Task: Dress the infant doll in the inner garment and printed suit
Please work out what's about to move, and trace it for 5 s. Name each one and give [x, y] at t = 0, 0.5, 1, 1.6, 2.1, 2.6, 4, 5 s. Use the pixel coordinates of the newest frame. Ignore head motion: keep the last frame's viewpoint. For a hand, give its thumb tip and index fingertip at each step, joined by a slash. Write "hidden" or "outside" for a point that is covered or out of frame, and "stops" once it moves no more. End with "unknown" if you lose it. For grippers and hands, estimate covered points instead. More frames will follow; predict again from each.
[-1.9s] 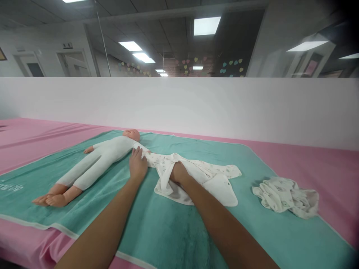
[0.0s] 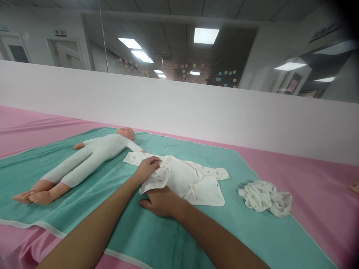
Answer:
left hand: [160, 162]/[162, 163] [171, 174]/[170, 172] [162, 171]/[167, 166] [172, 176]/[170, 171] [161, 171]/[166, 166] [135, 162]/[137, 155] [170, 177]/[169, 170] [173, 172]/[173, 165]
right hand: [140, 204]/[141, 190] [156, 205]/[152, 194] [160, 201]/[158, 196] [160, 198]/[157, 191] [160, 199]/[155, 194] [166, 199]/[169, 196] [186, 207]/[191, 209] [173, 194]/[175, 201]

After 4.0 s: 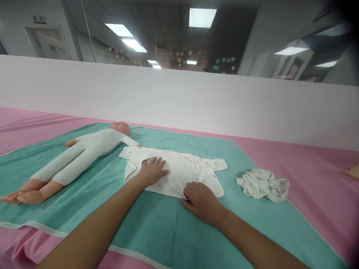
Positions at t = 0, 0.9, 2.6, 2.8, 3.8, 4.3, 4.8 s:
left hand: [168, 171]/[166, 163] [171, 165]/[170, 158] [166, 157]/[166, 152] [167, 159]/[165, 154] [135, 193]/[143, 177] [73, 144]/[79, 153] unknown
right hand: [184, 199]/[189, 201] [170, 187]/[172, 193] [177, 159]/[182, 154] [178, 159]/[180, 157] [164, 188]/[165, 173] [106, 148]/[107, 148] [102, 141]/[111, 138]

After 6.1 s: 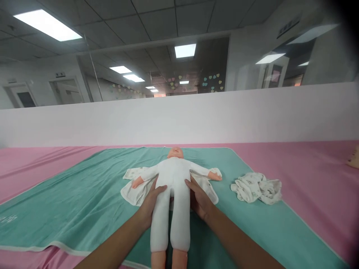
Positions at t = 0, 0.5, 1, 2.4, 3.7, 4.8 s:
infant doll with white body: [173, 180] [173, 179] [176, 179] [188, 177] [159, 181] [160, 181]
white printed baby jacket: [147, 188] [147, 188] [146, 190] [149, 187] [165, 181] [149, 180]
left hand: [167, 187]/[164, 175] [155, 174]/[156, 173] [139, 175]/[142, 174] [135, 168]/[135, 172] [146, 168]/[147, 172] [140, 179]/[143, 169]
right hand: [188, 181]/[186, 172] [187, 179]/[185, 172] [184, 173]/[182, 174] [193, 174]/[201, 169] [167, 178]/[169, 175] [169, 178]/[169, 176]

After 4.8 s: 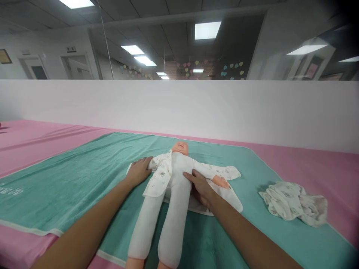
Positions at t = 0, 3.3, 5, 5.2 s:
infant doll with white body: [174, 175] [172, 167] hidden [170, 173]
white printed baby jacket: [164, 173] [210, 187] [211, 191] [202, 183]
left hand: [150, 169]/[153, 158] [212, 170]/[214, 170] unknown
right hand: [186, 173]/[185, 170] [184, 186]/[180, 177] [224, 167]/[219, 165] [202, 175]/[197, 171]

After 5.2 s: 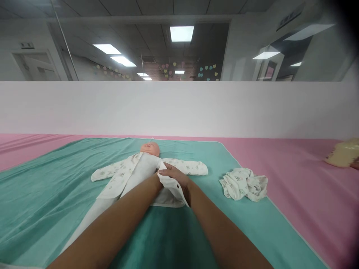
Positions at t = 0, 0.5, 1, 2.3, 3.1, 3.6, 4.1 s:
infant doll with white body: [138, 175] [133, 180] [135, 178] [158, 174] [160, 176] [161, 178] [161, 180]
white printed baby jacket: [160, 179] [158, 183] [150, 180] [148, 171] [152, 170] stops
left hand: [172, 170]/[174, 169] [163, 171]/[165, 171] [119, 177]/[121, 172] [139, 171]/[143, 164] [139, 173]/[143, 165] [144, 200]/[146, 169] [145, 189]/[150, 182]
right hand: [159, 172]/[157, 169] [162, 173]/[162, 171] [159, 170]/[160, 169] [152, 146]/[153, 150] [171, 177]/[170, 179] [177, 167]/[177, 170] [165, 190]/[158, 179]

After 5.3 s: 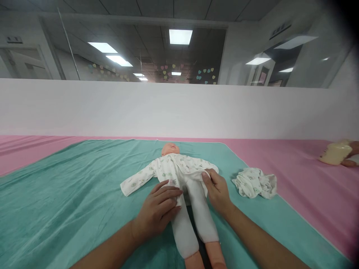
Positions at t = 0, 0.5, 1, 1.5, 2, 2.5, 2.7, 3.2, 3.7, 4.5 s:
left hand: [176, 206]/[177, 211] [177, 207]/[182, 208] [149, 173]/[150, 168] [131, 170]/[126, 174] [131, 169]/[126, 172] [132, 172]/[125, 167] [125, 172]/[119, 168] [115, 175]/[113, 169] [152, 175]/[154, 166] [171, 158]/[174, 157]
right hand: [205, 174]/[204, 182] [192, 186]/[197, 194] [203, 168]/[204, 178] [215, 165]/[215, 172] [217, 164]/[217, 163] [219, 164]/[218, 157] [221, 163]/[219, 155] [223, 161]/[221, 156] [192, 161]/[187, 155] [178, 171]/[176, 158]

